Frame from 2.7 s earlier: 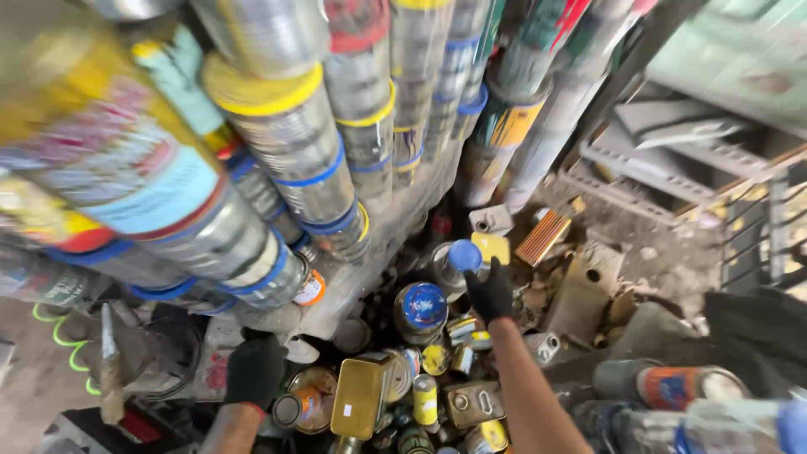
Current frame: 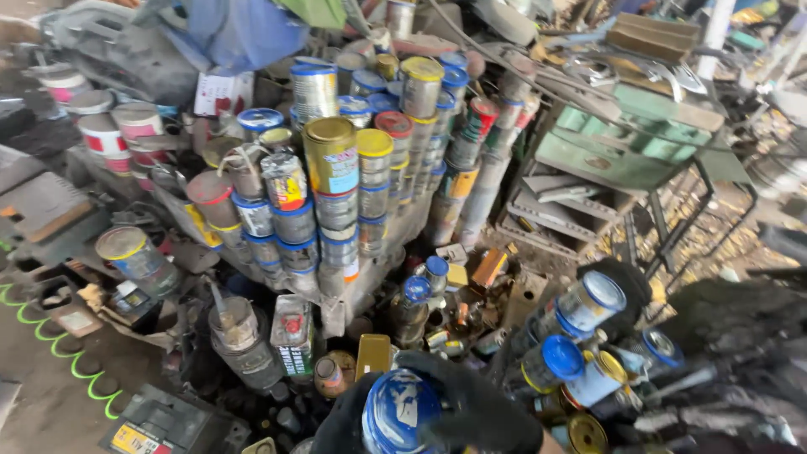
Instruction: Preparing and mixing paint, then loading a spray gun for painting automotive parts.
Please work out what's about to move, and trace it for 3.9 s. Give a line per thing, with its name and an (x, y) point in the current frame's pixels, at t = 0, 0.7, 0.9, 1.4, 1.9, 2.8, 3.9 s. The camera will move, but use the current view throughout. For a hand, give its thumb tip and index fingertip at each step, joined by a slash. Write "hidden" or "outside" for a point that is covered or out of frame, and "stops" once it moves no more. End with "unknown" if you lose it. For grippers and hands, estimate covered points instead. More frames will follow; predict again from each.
ribbed silver paint can: (398, 417) outside outside outside (401, 451) (285, 439) outside
blue plastic lid with white paint smears: (405, 411) outside outside outside outside outside outside
left hand: (384, 453)/(372, 406) outside/(404, 409) outside/(411, 421) outside/(402, 407) outside/(389, 417) (295, 444)/(251, 402) outside
right hand: (411, 413)/(407, 349) (424, 450)/(447, 421) (427, 452)/(453, 426) (430, 452)/(450, 432) outside outside outside

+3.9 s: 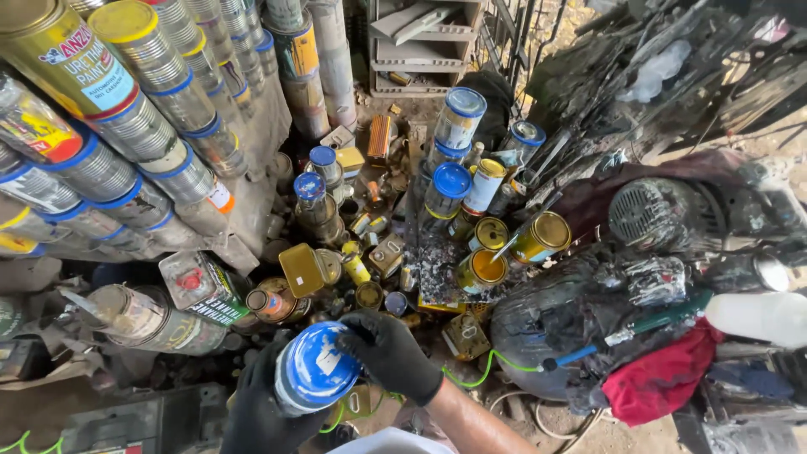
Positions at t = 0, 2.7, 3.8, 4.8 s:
ribbed silver paint can: (310, 372) (331, 318) (428, 181) (461, 138)
blue plastic lid with white paint smears: (323, 362) (331, 304) (431, 170) (470, 125)
paint can with pale label: (459, 121) (437, 103) (501, 265) (470, 247)
blue plastic lid: (465, 102) (439, 93) (526, 259) (477, 245)
left hand: (325, 433)/(288, 371) (356, 357)/(320, 323) (441, 213)/(424, 175) (468, 287)/(463, 212)
right hand: (335, 345)/(335, 333) (431, 122)/(440, 94) (510, 277)/(523, 224) (476, 266)/(488, 207)

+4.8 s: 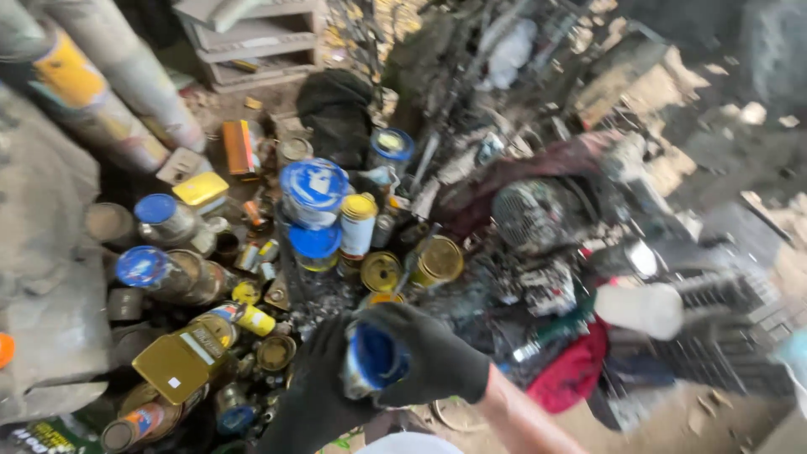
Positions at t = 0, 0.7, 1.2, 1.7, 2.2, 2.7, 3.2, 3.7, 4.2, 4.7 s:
paint can with pale label: (371, 359) outside outside hidden outside outside outside outside outside outside
blue plastic lid: (378, 354) outside outside outside outside outside outside outside outside outside
left hand: (384, 405)/(351, 314) outside/(288, 453) outside outside outside outside outside outside outside outside
right hand: (383, 389)/(378, 301) (336, 447)/(350, 428) outside outside (282, 449)/(284, 436) outside/(256, 441) outside (259, 453)/(252, 447) outside outside

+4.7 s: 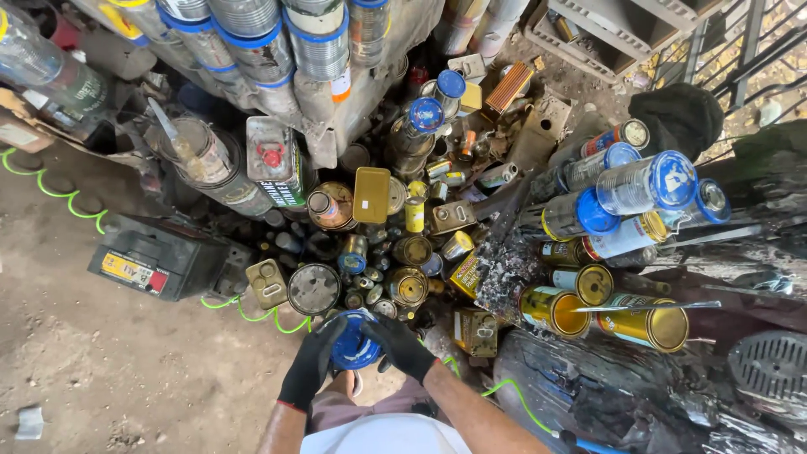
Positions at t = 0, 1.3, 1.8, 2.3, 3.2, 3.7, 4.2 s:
ribbed silver paint can: (643, 185) (643, 185) (643, 185) (643, 185) (526, 291) (524, 297) (562, 269)
blue plastic lid with white paint smears: (673, 180) (673, 180) (673, 180) (673, 180) (541, 289) (538, 296) (594, 272)
paint can with pale label: (352, 342) (434, 206) (448, 209) stops
blue plastic lid: (352, 340) (444, 202) (451, 209) stops
silver can with blue lid: (605, 166) (605, 166) (605, 166) (605, 166) (598, 147) (577, 119) (519, 148)
right hand: (365, 327)/(363, 315) (452, 210)/(443, 209) (418, 231)/(426, 225) (511, 211)/(547, 176) (555, 292)/(556, 254) (551, 299)/(547, 257) (588, 282)/(606, 230)

